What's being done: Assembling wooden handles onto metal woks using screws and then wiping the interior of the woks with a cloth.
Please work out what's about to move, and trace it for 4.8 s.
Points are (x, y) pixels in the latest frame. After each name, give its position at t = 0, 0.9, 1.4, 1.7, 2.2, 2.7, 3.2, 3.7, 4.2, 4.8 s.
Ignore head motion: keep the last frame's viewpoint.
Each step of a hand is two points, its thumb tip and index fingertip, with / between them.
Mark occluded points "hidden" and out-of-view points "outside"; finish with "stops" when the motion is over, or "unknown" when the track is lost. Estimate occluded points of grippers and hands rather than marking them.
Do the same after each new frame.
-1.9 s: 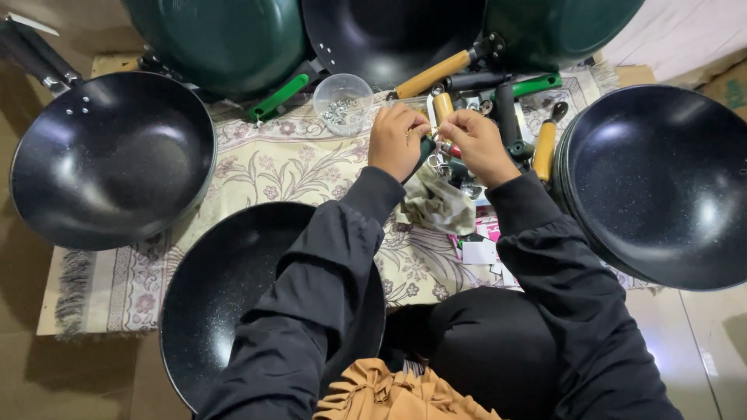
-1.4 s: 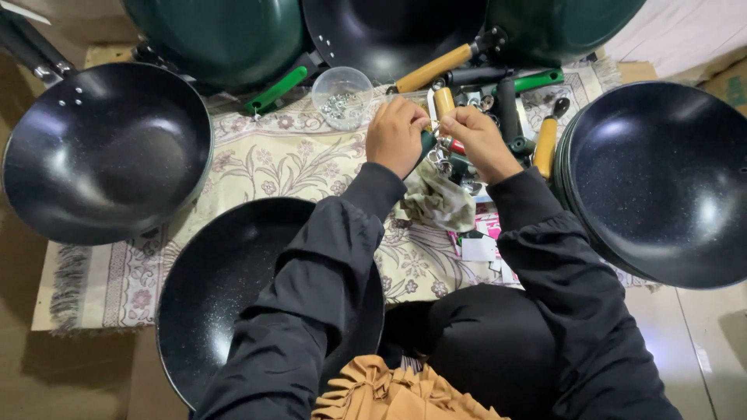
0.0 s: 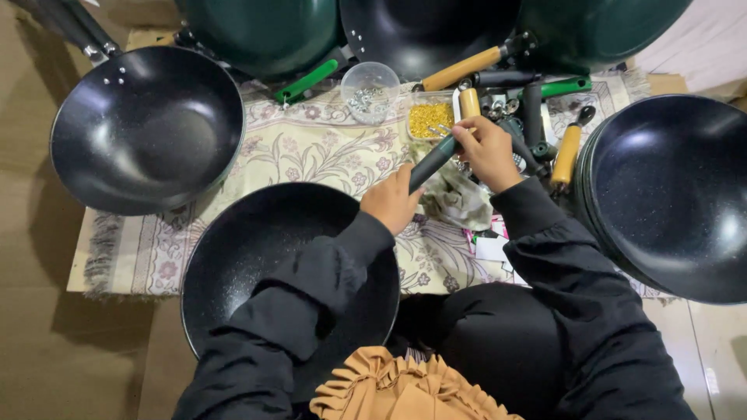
black speckled wok with dark grey-green handle: (286, 286) (298, 279) (302, 272) stops
stained off-white cloth: (455, 196) (455, 196) (455, 196) (455, 196) (425, 171) (445, 145) (428, 103) (374, 154) (439, 93) (408, 154)
left hand: (420, 192)/(409, 168) (417, 170)/(401, 151) (412, 156)/(397, 138) (409, 154)/(393, 138) (406, 162)/(392, 139) (396, 178)/(383, 175) (399, 177)/(384, 171) (389, 180)/(382, 187) (406, 177)/(386, 179) (406, 184)/(389, 181)
right hand: (454, 130)/(456, 127) (441, 103)/(441, 99) (442, 96)/(442, 80) (428, 178)/(444, 159) (438, 175)/(440, 178) (460, 126)/(471, 115) (446, 122)/(447, 91) (375, 180)/(377, 154) (428, 103)/(437, 96) (394, 155)/(408, 148)

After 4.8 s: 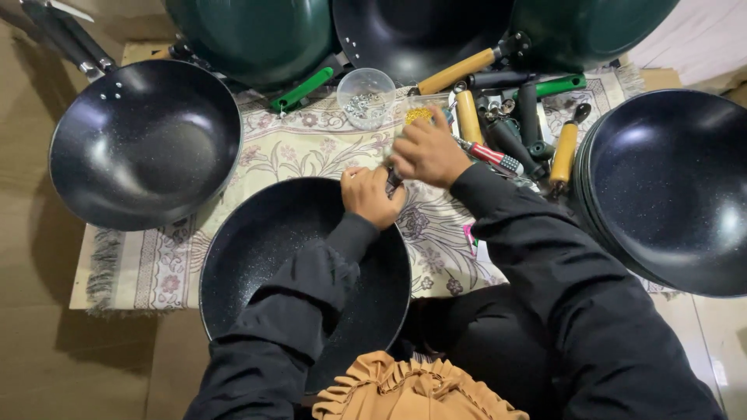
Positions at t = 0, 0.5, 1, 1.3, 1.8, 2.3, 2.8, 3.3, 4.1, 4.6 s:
black speckled wok with dark grey-green handle: (303, 278) (303, 277) (303, 279) (304, 278) (329, 256) (333, 249) (334, 248) stops
stained off-white cloth: (403, 157) (422, 121) (421, 122) (390, 161) (412, 155) (412, 148) (400, 163) (425, 142) (364, 214) (357, 193)
left hand: (403, 187)/(386, 185) (410, 186)/(392, 187) (410, 187)/(392, 184) (401, 194)/(389, 188) (386, 170)/(370, 160) (345, 153)/(346, 146) (347, 152)/(351, 145) (349, 151)/(354, 144) (354, 154)/(359, 135) (361, 216)/(384, 202)
right hand: (390, 158)/(403, 151) (430, 111)/(442, 110) (413, 128)/(428, 127) (382, 172)/(399, 162) (408, 146)/(426, 139) (407, 143)/(424, 139) (390, 159)/(407, 155) (421, 125)/(435, 126) (405, 138)/(392, 136) (456, 148)/(437, 138)

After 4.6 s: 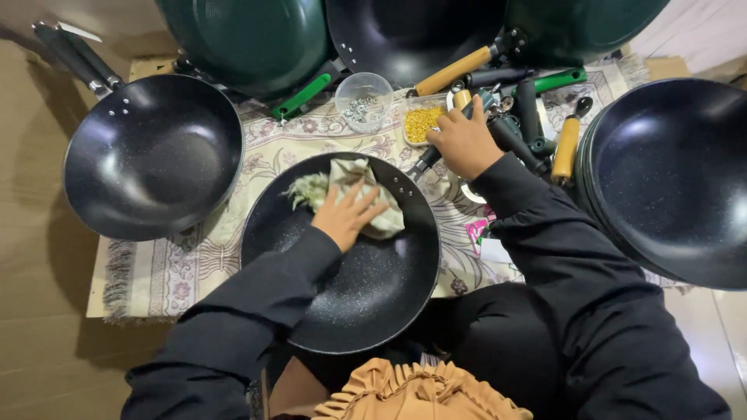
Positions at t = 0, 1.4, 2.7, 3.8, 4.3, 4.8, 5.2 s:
black speckled wok with dark grey-green handle: (342, 251) (338, 250) stops
stained off-white cloth: (356, 196) (398, 210) (388, 273) (336, 215) (354, 286) (424, 233) (414, 192)
left hand: (361, 218)/(383, 203) (441, 250)/(411, 213) (432, 302)/(413, 283) (377, 265)/(352, 213) (391, 345)/(386, 289) (463, 296)/(436, 220) (426, 236)/(437, 200)
right hand: (453, 147)/(434, 137) (446, 144)/(448, 144) (447, 144)/(448, 147) stops

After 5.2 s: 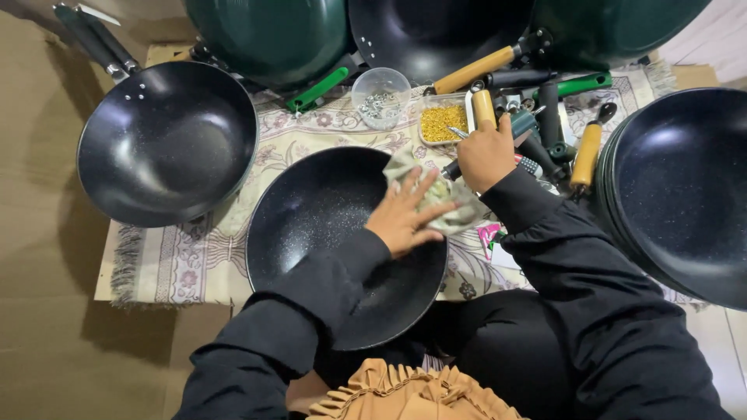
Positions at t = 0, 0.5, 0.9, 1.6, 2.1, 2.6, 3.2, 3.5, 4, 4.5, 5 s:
stained off-white cloth: (432, 195) (422, 191) (433, 201) (329, 181) (317, 293) (396, 258) (357, 205) (349, 222) (378, 229) (368, 235) (364, 231)
left hand: (441, 240)/(455, 204) (438, 240)/(436, 200) (449, 218)/(441, 213) (327, 176)/(333, 169) (310, 305)/(317, 292) (400, 288)/(408, 262) (366, 225)/(360, 203) (369, 241)/(354, 229) (372, 246)/(381, 223) (351, 204)/(352, 187) (338, 179)/(320, 142)
right hand: (471, 149)/(471, 153) (463, 152)/(470, 154) (464, 152)/(468, 157) (467, 151)/(471, 162) (471, 139)/(479, 127) (473, 148)/(485, 168) (470, 155)/(480, 161) (469, 146)/(482, 169) (416, 197)/(403, 176) (372, 258)/(357, 192) (387, 265)/(351, 234)

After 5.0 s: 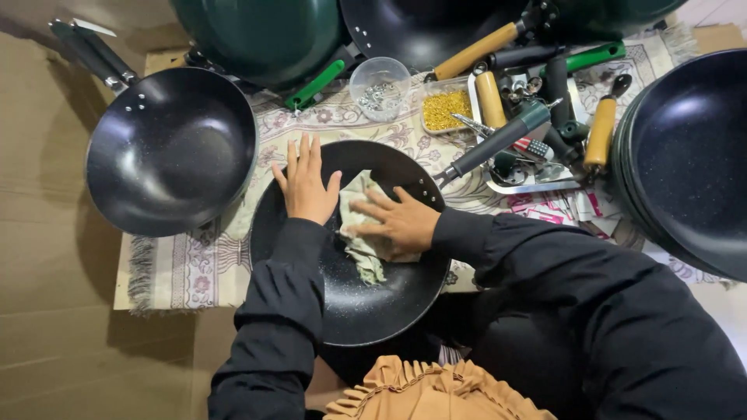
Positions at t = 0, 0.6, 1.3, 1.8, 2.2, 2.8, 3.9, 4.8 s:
stained off-white cloth: (368, 225) (414, 199) (347, 274) (424, 250) (377, 180) (389, 277) (437, 205) (372, 201)
left hand: (338, 175)/(318, 139) (331, 171)/(324, 137) (339, 210)/(354, 185) (417, 293)/(421, 260) (372, 204)/(370, 180) (369, 288)/(371, 277) (429, 232)/(432, 209) (370, 203)/(361, 188)
right hand: (394, 258)/(355, 229) (395, 190)/(401, 183) (362, 275)/(338, 270) (475, 150)/(457, 151) (496, 191)/(483, 172) (487, 198)/(474, 176) (481, 196)/(469, 174) (395, 237)/(365, 183)

